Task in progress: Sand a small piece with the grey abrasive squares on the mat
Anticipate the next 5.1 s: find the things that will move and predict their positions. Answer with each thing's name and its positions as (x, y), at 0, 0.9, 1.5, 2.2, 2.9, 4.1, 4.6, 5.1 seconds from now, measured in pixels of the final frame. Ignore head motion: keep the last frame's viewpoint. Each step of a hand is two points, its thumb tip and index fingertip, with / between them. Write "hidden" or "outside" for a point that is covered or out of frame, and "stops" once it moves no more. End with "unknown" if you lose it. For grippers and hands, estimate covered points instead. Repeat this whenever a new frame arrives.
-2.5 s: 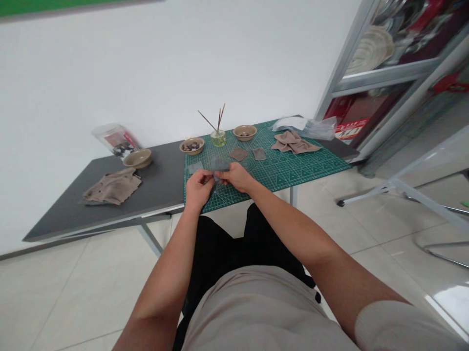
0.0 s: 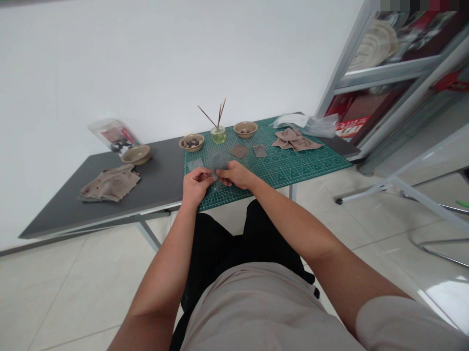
right hand: (211, 172)/(220, 178) (210, 169)/(217, 179) (208, 171)/(220, 178) (209, 171)/(221, 177) (209, 173)/(218, 178) (212, 170)/(217, 168) (209, 171)/(213, 173) (211, 171)/(215, 175)

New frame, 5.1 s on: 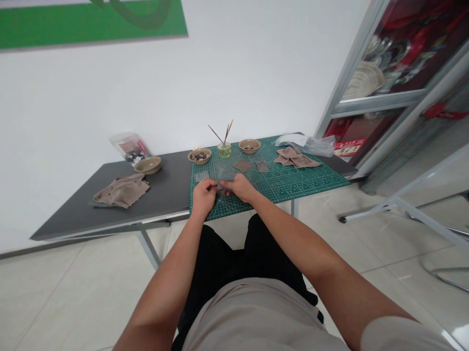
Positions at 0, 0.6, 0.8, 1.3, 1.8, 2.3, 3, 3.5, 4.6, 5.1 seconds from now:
left hand: (215, 188)/(219, 190) (214, 189)/(217, 190) (215, 188)/(217, 189) (214, 189)/(216, 190) (214, 189)/(217, 191) (214, 189)/(216, 192) (216, 181)/(216, 177) (218, 186)/(219, 188) (215, 190)/(215, 191) (216, 190)/(216, 192)
right hand: (217, 183)/(220, 187) (218, 183)/(221, 187) (217, 184)/(220, 186) (216, 185)/(220, 186) (216, 187)/(221, 186) (216, 186)/(221, 186) (221, 175)/(224, 175) (218, 182)/(221, 178) (217, 188)/(221, 187) (217, 187)/(222, 187)

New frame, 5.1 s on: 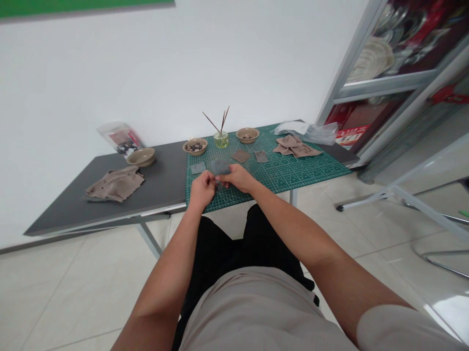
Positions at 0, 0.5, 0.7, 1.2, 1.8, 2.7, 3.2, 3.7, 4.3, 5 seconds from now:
grey abrasive square: (221, 169) (221, 170) (221, 170) (221, 170) (224, 165) (228, 159) (225, 163) (221, 166) (228, 162) (224, 179)
left hand: (213, 182)/(213, 184) (213, 183)/(213, 184) (212, 182)/(212, 185) (212, 182)/(212, 185) (214, 179)/(212, 180) (209, 173)/(206, 173) (214, 176)/(216, 173) (216, 180)/(214, 178) (214, 175)/(210, 171) (214, 176)/(215, 172)
right hand: (213, 179)/(219, 179) (213, 179)/(219, 179) (213, 180)/(220, 179) (213, 178)/(221, 179) (214, 174)/(219, 175) (216, 165)/(220, 166) (215, 171)/(218, 170) (212, 176)/(215, 175) (226, 167)/(221, 164) (225, 179)/(220, 171)

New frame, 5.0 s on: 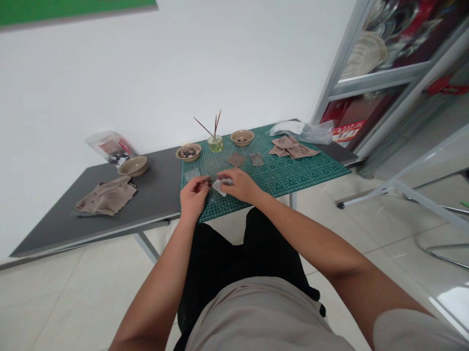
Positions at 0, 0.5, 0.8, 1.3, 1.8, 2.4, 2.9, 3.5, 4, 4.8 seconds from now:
grey abrasive square: (220, 186) (231, 189) (232, 185) stops
small dark piece: (210, 181) (224, 184) hidden hidden hidden hidden hidden hidden hidden hidden
left hand: (209, 184)/(210, 179) (222, 193)/(228, 187) (228, 192)/(229, 191) (227, 188)/(227, 187) (227, 188)/(229, 183) (226, 188)/(226, 182) stops
right hand: (220, 186)/(215, 178) (229, 177)/(230, 175) (234, 178)/(230, 173) (229, 186)/(228, 186) (233, 184)/(232, 185) (234, 183)/(235, 184) (236, 184)/(235, 185) (233, 186)/(234, 190) (232, 188)/(232, 191) (231, 188)/(230, 189)

